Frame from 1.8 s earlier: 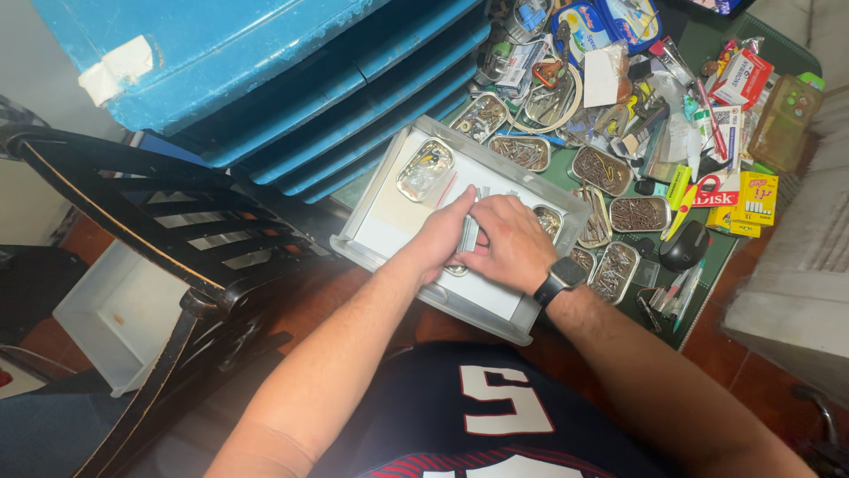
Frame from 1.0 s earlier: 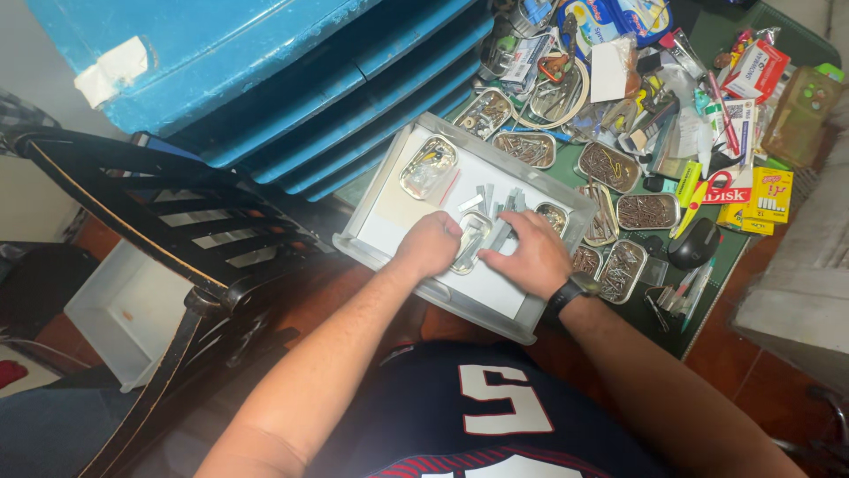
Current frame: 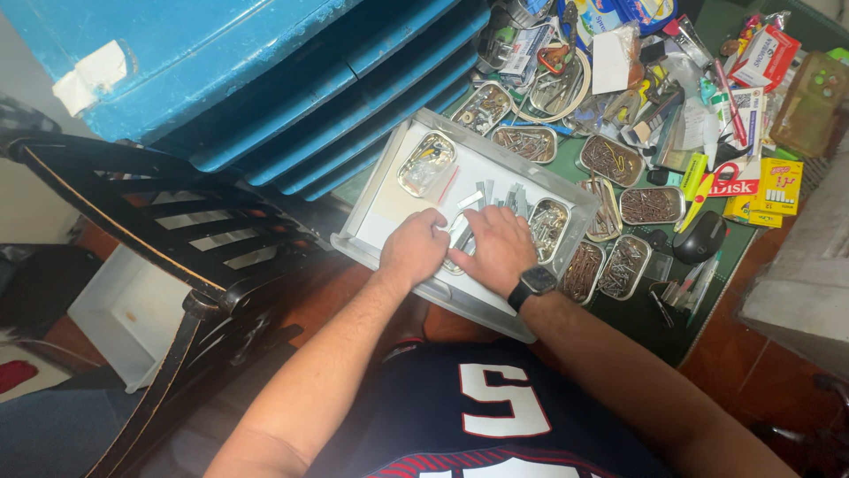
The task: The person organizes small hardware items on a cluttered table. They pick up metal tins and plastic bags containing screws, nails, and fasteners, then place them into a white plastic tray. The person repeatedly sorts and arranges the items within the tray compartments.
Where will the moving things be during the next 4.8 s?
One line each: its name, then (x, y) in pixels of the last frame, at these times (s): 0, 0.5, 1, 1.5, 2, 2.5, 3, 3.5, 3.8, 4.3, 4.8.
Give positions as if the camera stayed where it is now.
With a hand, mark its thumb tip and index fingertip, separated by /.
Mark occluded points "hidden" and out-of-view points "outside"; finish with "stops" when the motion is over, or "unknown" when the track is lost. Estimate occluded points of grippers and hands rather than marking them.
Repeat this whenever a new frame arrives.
small metal tin for staples: (459, 242) (459, 245) (459, 248) (479, 253) (479, 253) (480, 260) (480, 254) (479, 250) (469, 252) (465, 246) (463, 243)
loose silver staple strips: (512, 200) (512, 200) (512, 200) (512, 200) (512, 200) (512, 200) (512, 200) (503, 211) (501, 213) (507, 218) (497, 201)
left hand: (442, 234)/(440, 223) (465, 243)/(441, 218) (458, 243)/(443, 212) (473, 216)/(461, 202) (477, 212)/(465, 203) (486, 249)/(475, 250) (467, 260)/(453, 230) (487, 262)/(462, 216) (463, 242)/(450, 221) (465, 248)/(448, 212) (458, 262)/(442, 210)
right hand: (453, 255)/(465, 214) (500, 267)/(500, 256) (491, 272)/(498, 269) (503, 258)/(508, 249) (520, 278)/(521, 265) (474, 271)/(477, 236) (475, 276)/(482, 247) (497, 219)/(508, 207) (495, 220)/(496, 210) (499, 208)/(502, 201) (469, 228)/(472, 220)

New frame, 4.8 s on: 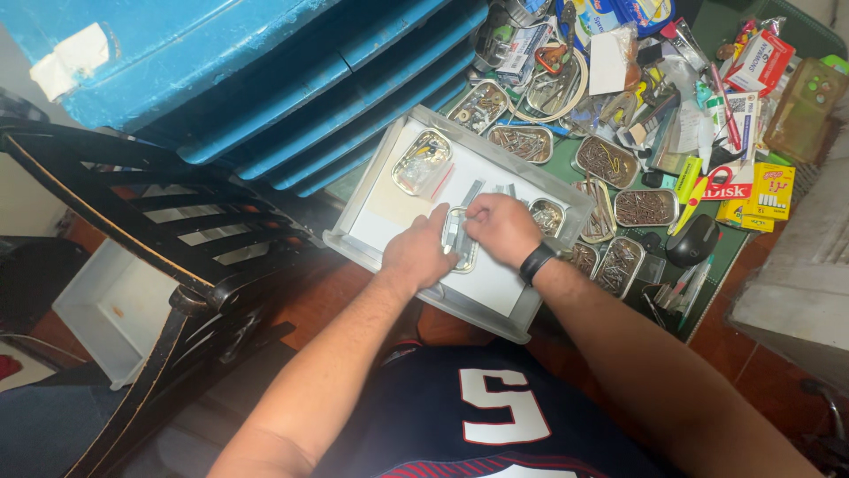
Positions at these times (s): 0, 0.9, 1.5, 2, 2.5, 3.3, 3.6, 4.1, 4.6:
loose silver staple strips: (501, 194) (501, 194) (500, 200) (472, 223) (473, 229) (483, 222) (469, 198) (479, 194) (455, 218)
left hand: (454, 260)/(439, 207) (474, 202)/(460, 175) (482, 198)/(471, 179) (459, 235)/(455, 217) (446, 254)/(436, 223) (458, 257)/(435, 218) (456, 261)/(431, 213) (447, 243)/(426, 206) (442, 229)/(427, 207)
right hand: (466, 226)/(469, 218) (495, 207)/(504, 195) (504, 194)/(511, 182) (476, 241)/(478, 228) (467, 238)/(469, 217) (480, 213)/(494, 205) (466, 207)/(478, 186) (476, 206)/(478, 185) (457, 230)/(460, 212)

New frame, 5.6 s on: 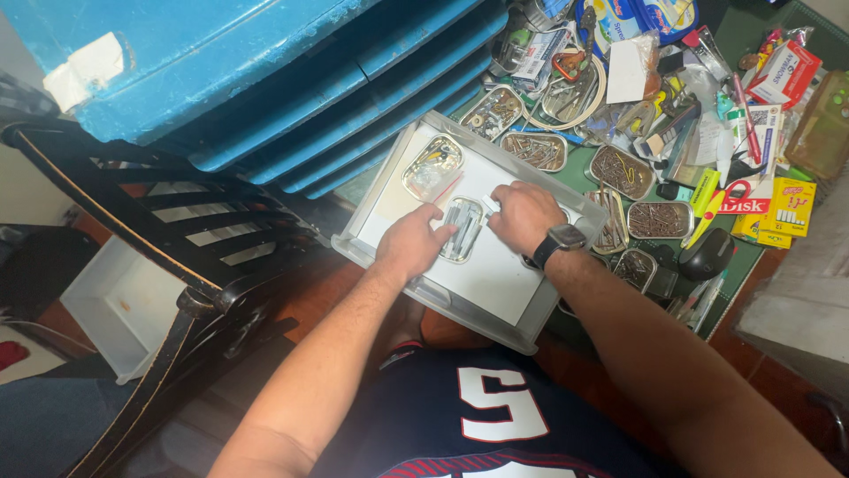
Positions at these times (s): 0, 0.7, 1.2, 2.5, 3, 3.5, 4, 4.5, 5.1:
small metal tin for staples: (460, 230) (456, 227) (465, 221) (464, 218) (468, 220) (466, 208) (464, 197) (464, 196) (471, 199)
left hand: (453, 232)/(438, 217) (458, 244)/(441, 208) (471, 231)/(459, 189) (468, 234)/(468, 191) (473, 234)/(462, 191) (460, 246)/(451, 174) (463, 234)/(447, 183) (460, 224)/(464, 192) (459, 231)/(453, 189)
right hand: (495, 216)/(496, 201) (466, 217)/(472, 221) (505, 204)/(515, 196) (500, 224)/(502, 209) (495, 226)/(500, 219) (489, 227)/(490, 216) (458, 198)/(471, 191) (515, 218)/(523, 206) (506, 228)/(508, 217)

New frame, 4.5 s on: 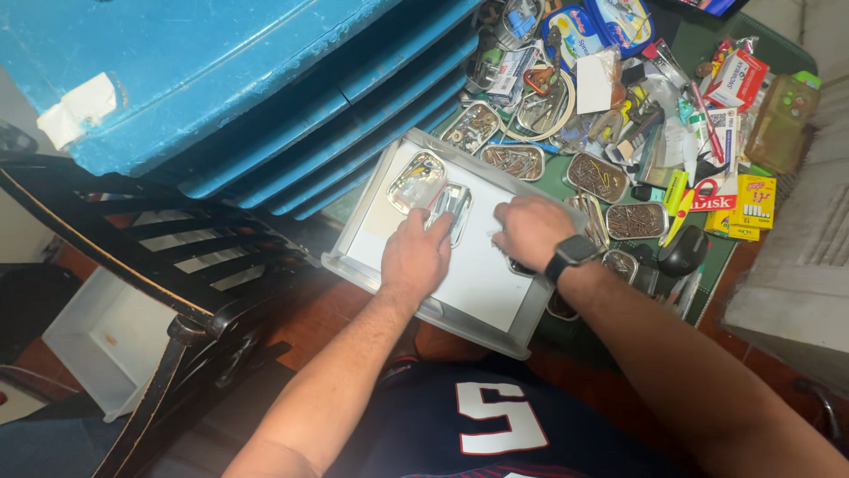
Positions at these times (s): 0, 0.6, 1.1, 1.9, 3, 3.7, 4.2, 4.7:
small metal tin for staples: (450, 215) (456, 218) (447, 223) (460, 219) (457, 219) (457, 220) (473, 218) (478, 198)
left hand: (447, 242)/(449, 211) (446, 249)/(438, 209) (437, 238)/(429, 217) (445, 234)/(443, 218) (442, 229)/(445, 209) (442, 230)/(430, 220) (482, 246)/(453, 197) (449, 247)/(427, 212)
right hand: (499, 234)/(506, 222) (492, 244)/(493, 233) (457, 207)/(468, 205) (491, 233)/(499, 230) (486, 255)/(486, 254) (493, 221)/(493, 213) (627, 193)/(633, 178) (628, 119)/(639, 108)

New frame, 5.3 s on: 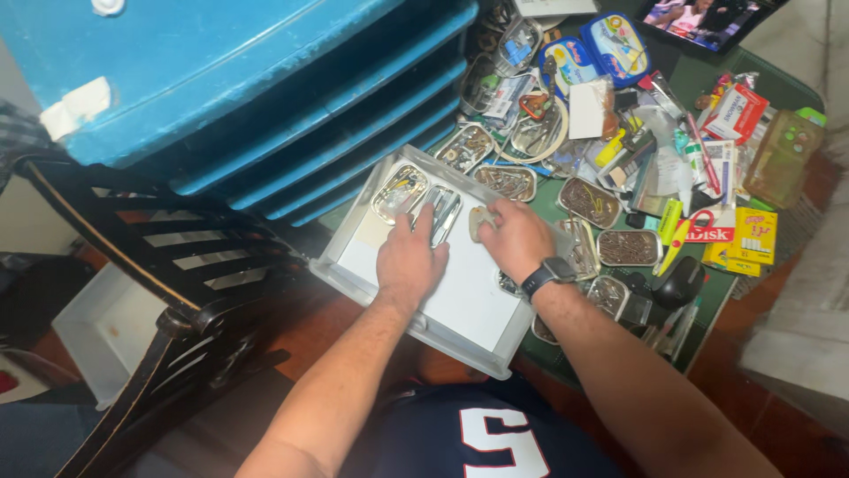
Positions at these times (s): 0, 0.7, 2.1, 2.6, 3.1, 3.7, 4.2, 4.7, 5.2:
small beige staple remover: (480, 222) (474, 215) (524, 259) (540, 193) (539, 203) stops
metal tin of long nails: (578, 247) (578, 247) (578, 247) (578, 247) (578, 247) (578, 247) (585, 252) (585, 250) (598, 254)
left hand: (448, 249)/(429, 203) (439, 245)/(425, 203) (516, 291)/(528, 250) (421, 265)/(406, 225) (429, 247)/(422, 218) (444, 276)/(440, 249) (450, 288)/(448, 264) (432, 289)/(430, 268) (433, 296)/(431, 276)
right hand: (486, 223)/(491, 204) (469, 228)/(480, 219) (517, 264)/(518, 244) (550, 195)/(564, 179) (672, 285)/(684, 272) (632, 279)/(636, 267) (608, 271)/(615, 257) (604, 271)/(613, 253) (616, 264)/(619, 255)

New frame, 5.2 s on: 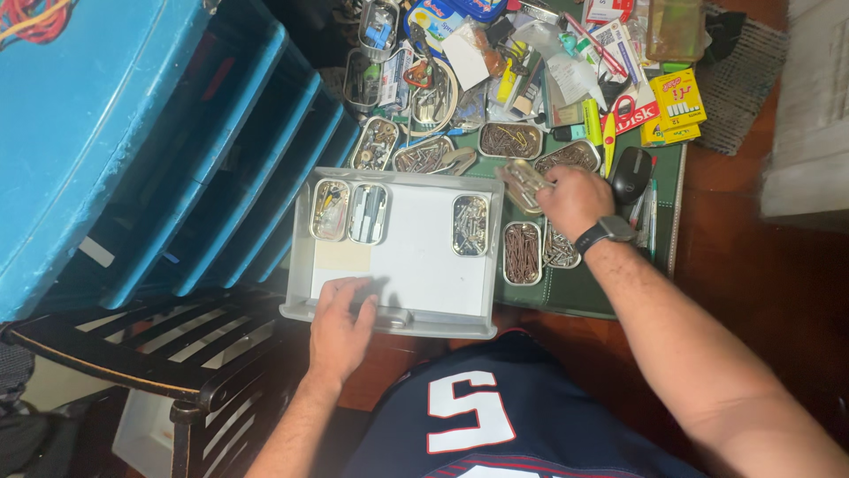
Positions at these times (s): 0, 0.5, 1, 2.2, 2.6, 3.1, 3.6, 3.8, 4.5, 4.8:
metal tin of long nails: (528, 186) (531, 235) (483, 292) (409, 228) (427, 259) (420, 270) (443, 253) (439, 243) (468, 239) (467, 242)
long rusty nail: hidden hidden (355, 335) (355, 335) (355, 335) (355, 335) (386, 312) (401, 301) (458, 259) (441, 262)
left hand: (374, 300)/(368, 282) (427, 237)/(446, 217) (423, 269)/(467, 259) (334, 196)/(375, 204) (343, 264)/(380, 221) (358, 277)/(383, 250) (397, 271)/(421, 247) (405, 248)/(430, 225) (391, 267)/(413, 219) (389, 268)/(413, 231)
right hand: (545, 190)/(547, 179) (569, 250)/(565, 223) (526, 310)/(525, 285) (438, 267)/(436, 204) (408, 323)/(401, 257) (404, 332)/(392, 266) (447, 281)/(451, 258) (443, 289)/(442, 244) (497, 212)/(477, 210) (488, 220)/(482, 206)

